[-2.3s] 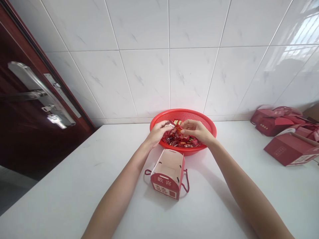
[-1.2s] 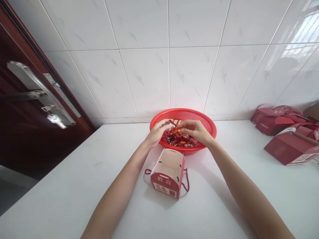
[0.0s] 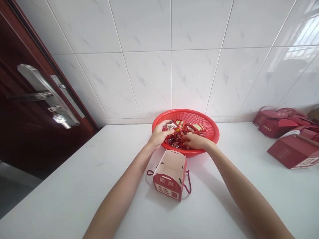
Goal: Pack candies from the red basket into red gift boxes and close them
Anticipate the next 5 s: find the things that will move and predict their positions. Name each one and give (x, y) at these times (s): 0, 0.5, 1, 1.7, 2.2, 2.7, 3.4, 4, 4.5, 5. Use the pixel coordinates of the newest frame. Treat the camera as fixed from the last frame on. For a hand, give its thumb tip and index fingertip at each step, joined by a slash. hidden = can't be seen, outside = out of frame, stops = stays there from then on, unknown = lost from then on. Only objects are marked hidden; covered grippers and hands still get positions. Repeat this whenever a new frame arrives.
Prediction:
handful of red wrapped candies: (170, 127) (170, 127) (170, 127) (172, 127) (172, 127) (175, 133) (175, 132) (172, 127) (169, 125) (171, 127)
left hand: (176, 130)/(174, 121) (177, 131)/(174, 121) (177, 131)/(174, 121) (176, 129)/(172, 120) (175, 129)/(171, 119) (179, 136)/(180, 132) (177, 134)/(178, 131) (171, 129)/(174, 128) (173, 126)/(171, 120) (176, 131)/(174, 120)

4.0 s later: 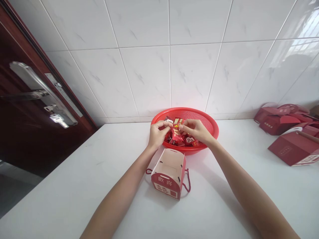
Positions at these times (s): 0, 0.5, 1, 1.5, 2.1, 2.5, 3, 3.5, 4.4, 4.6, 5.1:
left hand: (170, 127)/(172, 127) (172, 124)/(170, 118) (175, 129)/(173, 118) (180, 131)/(178, 122) (175, 124)/(172, 119) stops
right hand: (178, 125)/(183, 132) (179, 128)/(185, 128) (180, 127)/(185, 128) (179, 129)/(184, 128) (198, 135)/(191, 131) (197, 138)/(189, 132) (195, 146)/(187, 135) (196, 146)/(191, 143) (196, 144)/(191, 142) (191, 139)/(188, 135) (189, 124)/(195, 121)

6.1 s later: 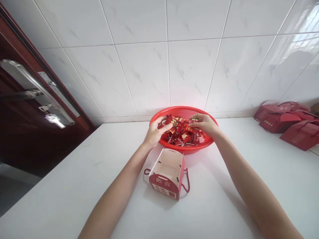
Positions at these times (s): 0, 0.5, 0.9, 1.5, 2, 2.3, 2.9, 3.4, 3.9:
right hand: (189, 126)/(190, 120) (188, 134)/(186, 132) (186, 145)/(188, 141) (182, 122)/(187, 119) (177, 123)/(176, 118) (176, 122)/(176, 118) (176, 121)/(177, 121) (177, 120)/(181, 123) (175, 123)/(180, 124)

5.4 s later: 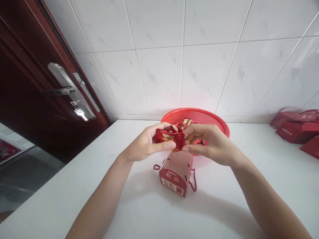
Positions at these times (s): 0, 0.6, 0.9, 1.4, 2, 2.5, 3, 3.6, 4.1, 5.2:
red gift box with cord handles: (176, 173) (176, 173) (176, 173) (176, 173) (176, 173) (173, 183) (174, 179) (171, 180) stops
handful of red wrapped candies: (169, 137) (167, 142) (171, 142) (173, 142) (174, 162) (175, 176) (173, 175) (171, 161) (176, 148) (177, 148)
left hand: (179, 145)/(178, 134) (178, 151)/(178, 141) (183, 151)/(183, 139) (174, 142)/(174, 134) (173, 163)/(178, 164) (171, 194)/(173, 176) (170, 184)/(177, 165) (183, 162)/(183, 130) (184, 160)/(184, 131) (181, 161)/(181, 135)
right hand: (182, 149)/(181, 144) (180, 152)/(180, 147) (180, 148)/(184, 149) (191, 143)/(193, 147) (189, 159)/(185, 164) (185, 167)/(181, 172) (182, 162)/(182, 166) (177, 161)/(178, 162) (185, 145)/(186, 151) (187, 146)/(186, 152)

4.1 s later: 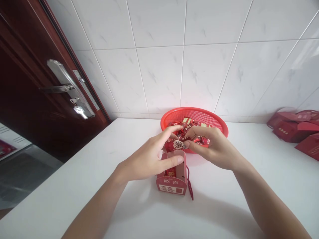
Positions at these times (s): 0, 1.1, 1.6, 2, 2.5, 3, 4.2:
red gift box with cord handles: (172, 175) (172, 175) (171, 176) (178, 178) (177, 179) (175, 175) (174, 172)
handful of red wrapped candies: (177, 145) (178, 145) (172, 166) (178, 174) (178, 174) (178, 174) hidden
left hand: (184, 156)/(184, 128) (182, 157)/(182, 132) (165, 168)/(170, 169) (162, 168)/(177, 167) (164, 163)/(182, 156) (171, 161)/(179, 157) (175, 168)/(170, 168)
right hand: (185, 142)/(187, 148) (187, 143)/(187, 149) (186, 159)/(178, 165) (191, 164)/(186, 173) (186, 162)/(191, 173) (192, 162)/(195, 173) (188, 164)/(172, 143)

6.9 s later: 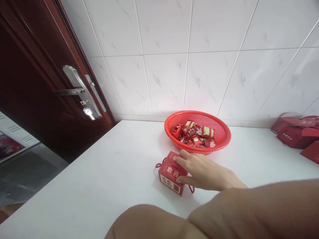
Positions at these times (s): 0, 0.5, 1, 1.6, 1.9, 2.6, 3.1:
red gift box with cord handles: (173, 174) (174, 174) (173, 172) (176, 174) (178, 175) (192, 184) (193, 185)
right hand: (180, 181)/(181, 174) (180, 176)/(182, 172) (180, 175)/(174, 162) (190, 174)/(186, 159) (193, 173)/(189, 165) (195, 178)/(197, 174) (198, 178)/(200, 176)

